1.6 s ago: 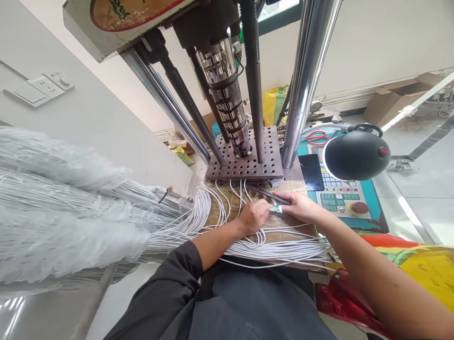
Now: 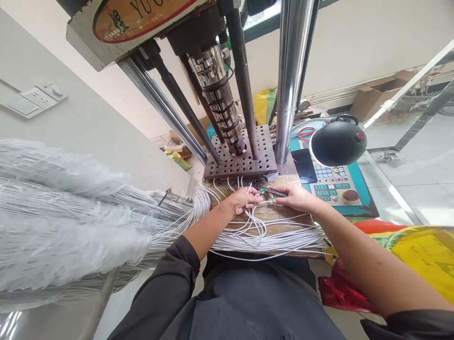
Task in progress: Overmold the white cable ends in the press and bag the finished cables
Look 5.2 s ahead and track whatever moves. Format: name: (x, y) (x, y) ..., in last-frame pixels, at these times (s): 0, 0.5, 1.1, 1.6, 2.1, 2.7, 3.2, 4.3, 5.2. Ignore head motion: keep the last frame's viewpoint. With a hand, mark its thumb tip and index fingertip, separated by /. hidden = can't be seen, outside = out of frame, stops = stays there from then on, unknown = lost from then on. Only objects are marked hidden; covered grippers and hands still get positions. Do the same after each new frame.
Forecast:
left hand: (265, 200)/(258, 196) (265, 202)/(261, 199) (262, 199)/(263, 200) (263, 197)/(263, 198) (254, 191)/(254, 199) (257, 196)/(255, 204) (256, 195)/(255, 203) (249, 186)/(250, 191) (252, 189)/(253, 195)

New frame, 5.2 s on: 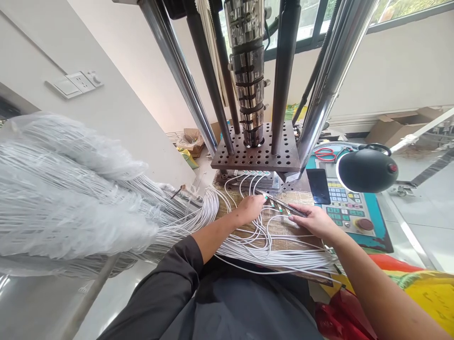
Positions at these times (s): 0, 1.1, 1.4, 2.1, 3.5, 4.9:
left hand: (264, 200)/(263, 206) (265, 203)/(262, 210) (264, 203)/(261, 210) (265, 201)/(262, 209) (243, 181)/(241, 186) (251, 182)/(250, 189)
right hand: (290, 216)/(286, 204) (289, 216)/(286, 204) (289, 216)/(285, 205) (289, 217)/(285, 204) (294, 209)/(295, 197) unknown

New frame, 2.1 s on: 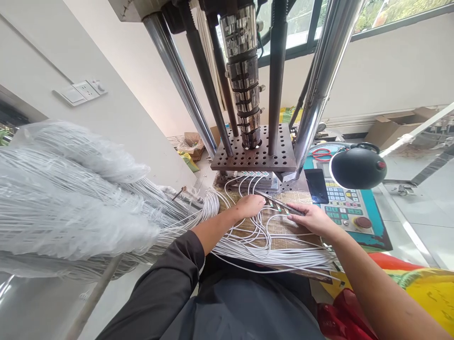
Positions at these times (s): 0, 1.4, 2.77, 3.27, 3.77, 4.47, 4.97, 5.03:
dark metal connector holder bar: (252, 174) (252, 174) hidden hidden (244, 191) (241, 191) (236, 188) (236, 188)
small bunch of white cables: (243, 187) (244, 192) (247, 188) (242, 195) (216, 202) (221, 223) (214, 200) (214, 200)
left hand: (264, 201)/(261, 209) (242, 182)/(240, 187) (250, 183)/(250, 189) (243, 190)/(241, 197) (205, 175)/(207, 174) (230, 206)/(230, 204) (274, 208)/(274, 202) (275, 208)/(275, 202)
right hand: (288, 216)/(284, 204) (292, 208)/(294, 196) unknown

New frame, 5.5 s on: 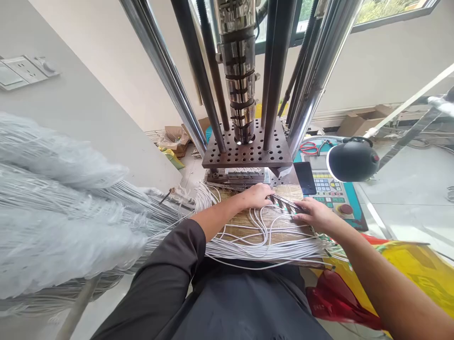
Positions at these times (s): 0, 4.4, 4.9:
dark metal connector holder bar: (285, 202) (242, 170) (245, 169)
small bunch of white cables: (265, 221) (244, 193) (245, 195)
left hand: (272, 202)/(276, 195) (232, 176)/(236, 175) (240, 174)/(245, 171)
right hand: (294, 214)/(290, 204) (248, 175)/(244, 166) (254, 177)/(248, 170)

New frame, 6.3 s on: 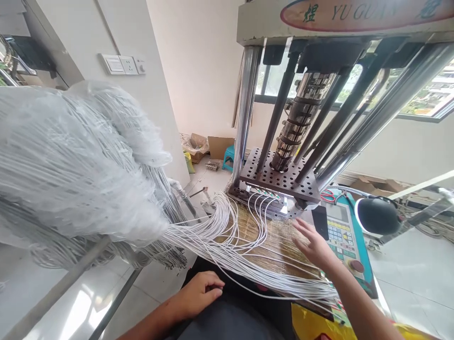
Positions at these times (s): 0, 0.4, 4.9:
small bunch of white cables: (260, 215) (262, 219) (283, 231)
left hand: (222, 288)/(228, 284) (261, 201)/(262, 205) (296, 284)/(299, 286)
right hand: (293, 234)/(290, 221) (285, 216)/(281, 205) outside/(376, 333)

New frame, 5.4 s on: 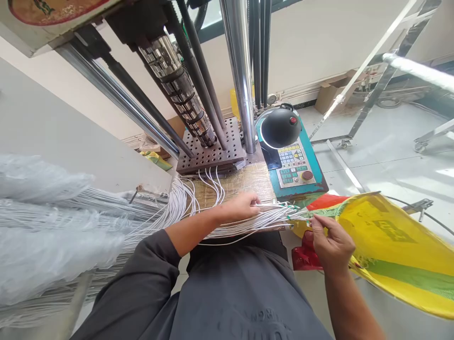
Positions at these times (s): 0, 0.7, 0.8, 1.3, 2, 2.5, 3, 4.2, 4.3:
single white cable with connector: (265, 205) (263, 206) (263, 207) (259, 185) (292, 203) (282, 200) (286, 205) (270, 193) (265, 195)
left hand: (257, 210)/(258, 210) (252, 220)/(253, 221) (250, 222)/(252, 223) (257, 198)/(256, 196) (279, 218)/(273, 219) (266, 204)/(265, 210) (257, 192)/(258, 195) (273, 196)/(262, 206) (279, 196)/(266, 206)
right hand: (313, 221)/(313, 215) (306, 220)/(306, 214) (305, 220)/(304, 214) (295, 222)/(296, 214) (317, 170)/(318, 165) (313, 179)/(321, 171) (314, 188)/(322, 182) (264, 182)/(258, 178) (264, 188)/(259, 184)

